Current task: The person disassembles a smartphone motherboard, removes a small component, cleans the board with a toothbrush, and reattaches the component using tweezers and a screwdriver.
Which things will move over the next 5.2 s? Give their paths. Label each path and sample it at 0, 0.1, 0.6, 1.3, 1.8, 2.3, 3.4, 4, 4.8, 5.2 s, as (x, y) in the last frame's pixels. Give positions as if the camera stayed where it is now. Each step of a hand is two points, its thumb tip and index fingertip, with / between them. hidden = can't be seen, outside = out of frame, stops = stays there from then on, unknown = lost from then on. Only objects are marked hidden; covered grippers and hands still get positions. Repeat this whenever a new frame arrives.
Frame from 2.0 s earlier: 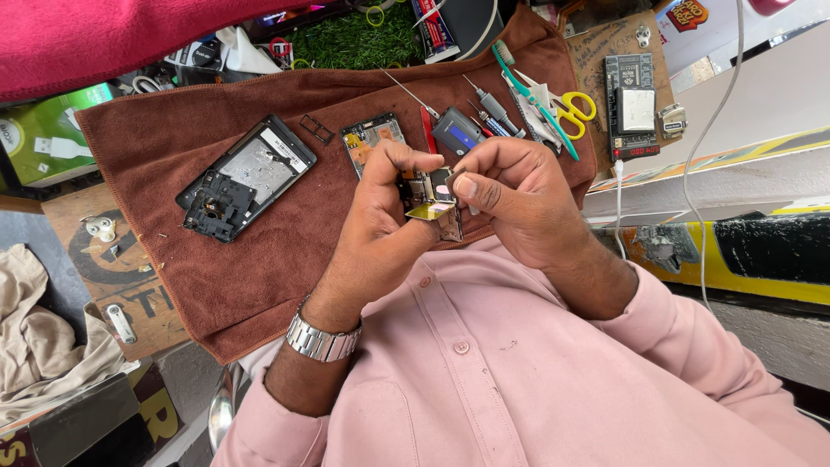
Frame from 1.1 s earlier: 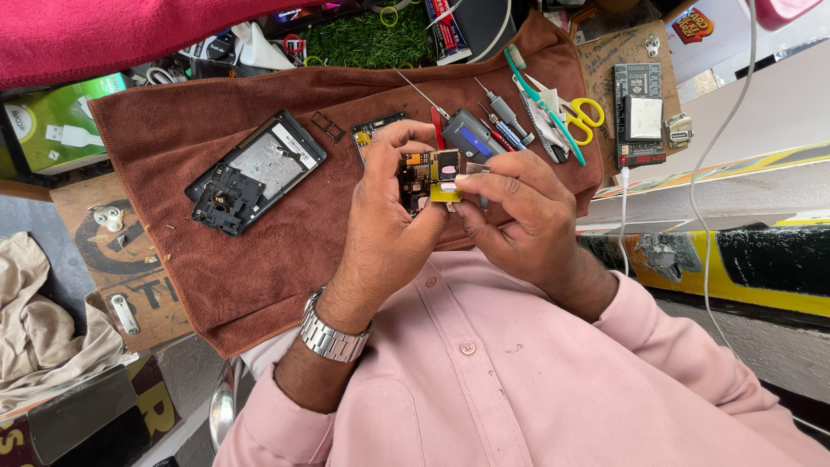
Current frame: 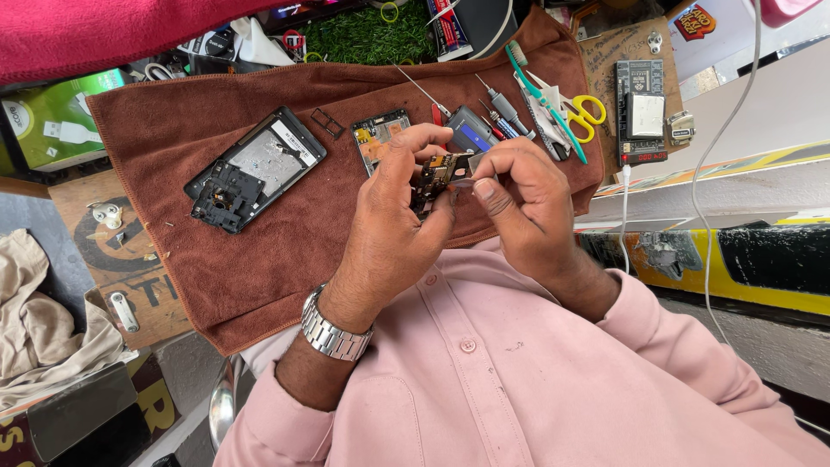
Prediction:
phone motherboard: (438, 175) (441, 175) (437, 174) (437, 185) (430, 180) (430, 180) (433, 177) (422, 174) (306, 136) (363, 144)
small yellow shield cover with pink pad: (462, 183) (464, 182) (456, 186) (459, 182) (448, 190) (449, 195) (467, 192) (476, 168) (392, 185) (397, 195)
small thin metal blade: (476, 162) (480, 160) (481, 166) (479, 159) (477, 170) (477, 176) (491, 165) (506, 147) (410, 181) (460, 152)
left hand: (448, 192)/(446, 131) (451, 194)/(445, 131) (447, 190)/(437, 126) (455, 203)/(460, 145) (452, 197)/(447, 136) (451, 198)/(445, 137) (450, 199)/(442, 137) (442, 193)/(431, 137) (339, 147)/(264, 91) (391, 153)/(341, 84)
right hand: (478, 182)/(482, 183) (480, 178)/(482, 180) (474, 193)/(481, 183) (471, 186)/(474, 176) (462, 195)/(467, 183) (462, 201)/(466, 189) (484, 186)/(486, 180) (496, 171)/(496, 161) (411, 207)/(407, 194) (464, 171)/(477, 140)

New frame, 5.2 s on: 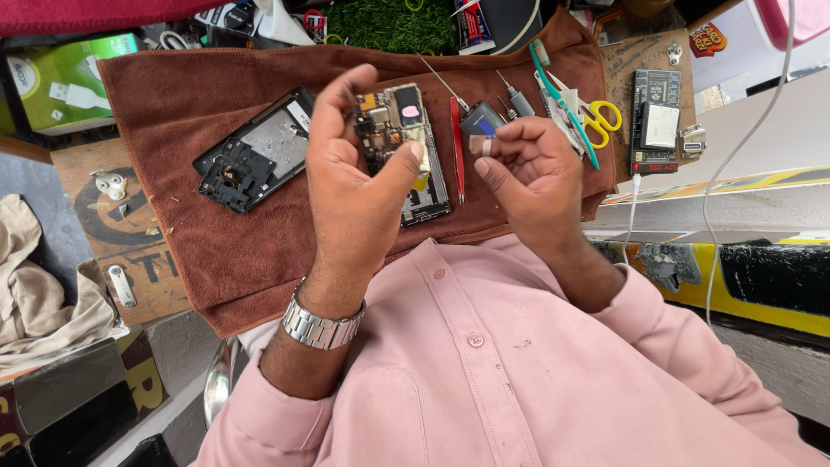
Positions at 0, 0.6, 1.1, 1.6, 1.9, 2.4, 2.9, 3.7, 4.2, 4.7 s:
phone motherboard: (390, 127) (442, 145) stops
left hand: (418, 138)/(374, 64) (466, 166)/(436, 108) (467, 164)/(438, 106) (466, 164)/(438, 109) (466, 166)/(439, 111) (464, 166)/(440, 110) (463, 167)/(439, 111) (465, 166)/(442, 109) (465, 167)/(446, 112) (458, 167)/(444, 115)
right hand: (485, 164)/(501, 134) (499, 145)/(498, 128) (490, 147)/(491, 134) (490, 149)/(490, 134) (489, 149)/(489, 137) (492, 150)/(489, 138) (492, 149)/(490, 137) (492, 148)/(490, 136) (488, 150)/(485, 140) (479, 155)/(475, 145)

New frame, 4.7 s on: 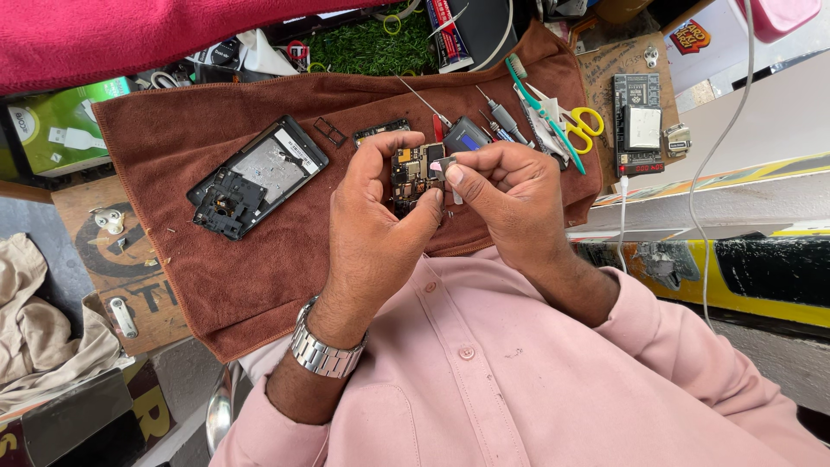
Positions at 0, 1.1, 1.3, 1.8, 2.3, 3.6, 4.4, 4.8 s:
phone motherboard: (416, 174) (322, 197) (327, 206) (330, 206) (339, 203) (305, 221) stops
small thin metal blade: (447, 163) (433, 182) (424, 190) (425, 194) (410, 190) (427, 186) (415, 188) (410, 189)
left hand: (435, 190)/(418, 141) (327, 214)/(328, 177) (334, 223)/(330, 182) (342, 219)/(322, 180) (355, 214)/(332, 196) (395, 214)/(394, 187) (394, 205)/(390, 183) (392, 202)/(385, 184)
right hand: (457, 175)/(452, 166) (442, 185)/(437, 179) (431, 191)/(428, 186) (431, 196)/(429, 191) (417, 198)/(419, 191) (434, 193)/(432, 185) (418, 194)/(418, 188) (415, 195)/(414, 188)

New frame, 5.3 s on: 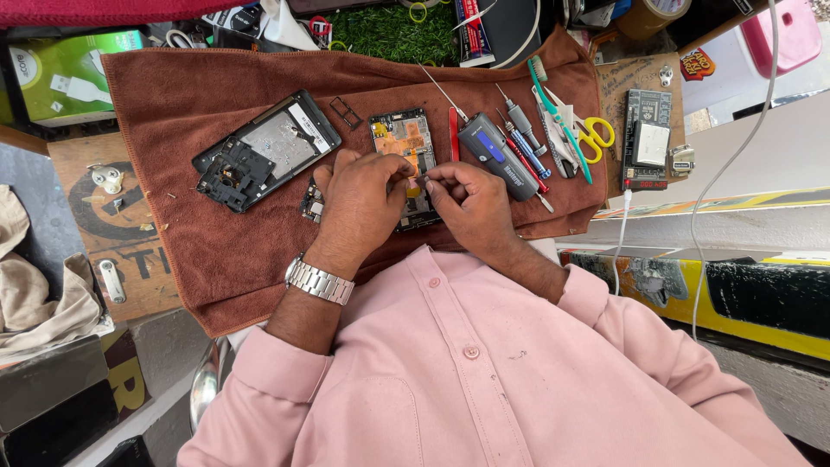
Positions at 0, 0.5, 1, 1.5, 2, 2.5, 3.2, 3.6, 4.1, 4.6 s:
small yellow shield cover with pink pad: (414, 188) (439, 167) (473, 175) (480, 186) (481, 199) (478, 199) (476, 195) stops
small thin metal blade: (424, 179) (473, 151) (498, 168) (513, 167) (498, 183) (490, 190) (490, 183) stops
left hand: (404, 188)/(406, 174) (429, 161)/(418, 125) (459, 166)/(431, 128) (467, 179)/(442, 134) (472, 185)/(438, 119) (469, 186)/(428, 111) (469, 185)/(432, 116) (470, 183)/(430, 113) (467, 179)/(427, 115) (463, 177)/(425, 112)
right hand: (430, 186)/(428, 177) (487, 161)/(485, 131) (516, 179)/(515, 137) (532, 169)/(523, 153) (509, 182)/(509, 174) (500, 188)/(500, 182) (503, 178)/(505, 174) (498, 179)/(500, 175) stops

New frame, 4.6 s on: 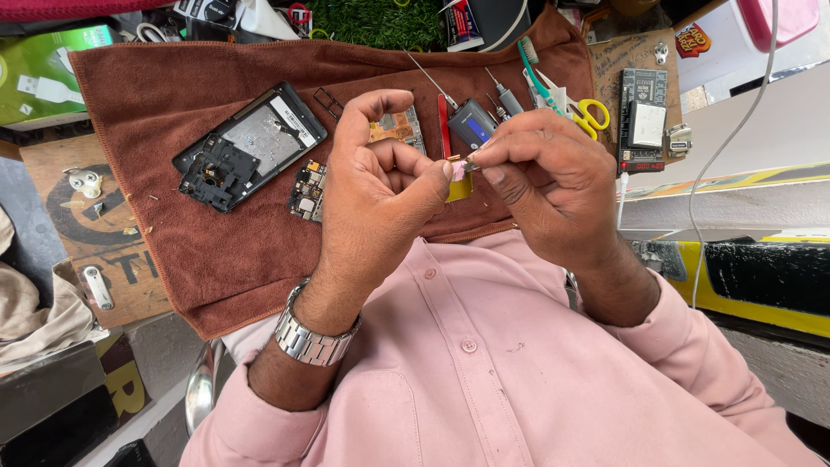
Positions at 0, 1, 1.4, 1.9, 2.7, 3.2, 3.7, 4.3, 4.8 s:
small thin metal blade: (471, 166) (469, 180) (466, 180) (466, 178) (473, 163) (475, 163) (484, 149) (482, 149) (485, 156)
right hand: (486, 165)/(484, 158) (487, 178)/(484, 172) (481, 180)/(477, 173) (479, 178)/(478, 169) (491, 164)/(486, 155) (491, 165)/(487, 155) (503, 152)/(505, 137) (498, 150)/(504, 142) (500, 152)/(506, 144)

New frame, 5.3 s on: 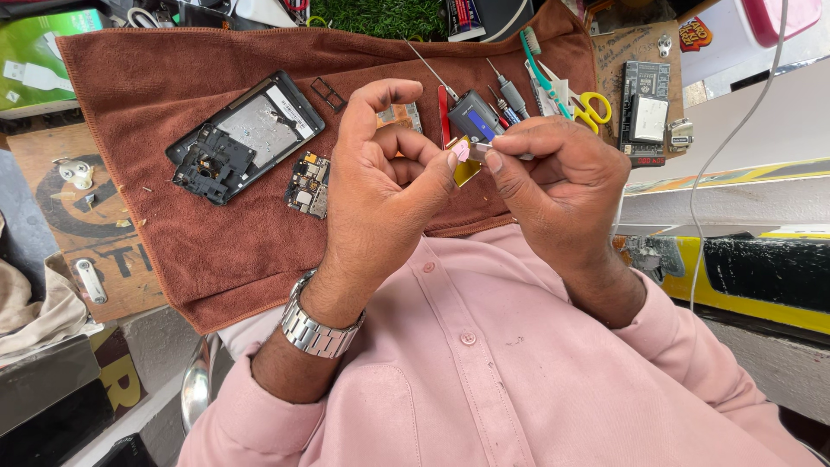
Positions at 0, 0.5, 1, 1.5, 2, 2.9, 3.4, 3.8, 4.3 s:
small yellow shield cover with pink pad: (464, 161) (464, 161) (468, 162) (468, 163) (465, 163) (466, 163) (463, 161) (392, 177) (386, 179)
small thin metal blade: (479, 152) (479, 150) (488, 142) (485, 144) (478, 156) (480, 153) (489, 143) (445, 159) (422, 168)
left hand: (453, 154)/(413, 90) (450, 157)/(414, 90) (451, 157)/(414, 90) (452, 157)/(415, 91) (454, 156)/(416, 94) (451, 156)/(416, 91) (448, 154)/(415, 92) (386, 171)/(376, 131) (386, 160)/(374, 150)
right hand: (496, 155)/(502, 148) (494, 153)/(503, 146) (504, 143)/(510, 131) (503, 142)/(509, 134) (494, 159)/(501, 150) (497, 154)/(505, 147) (509, 144)/(513, 129) (453, 155)/(444, 135) (428, 168)/(422, 163)

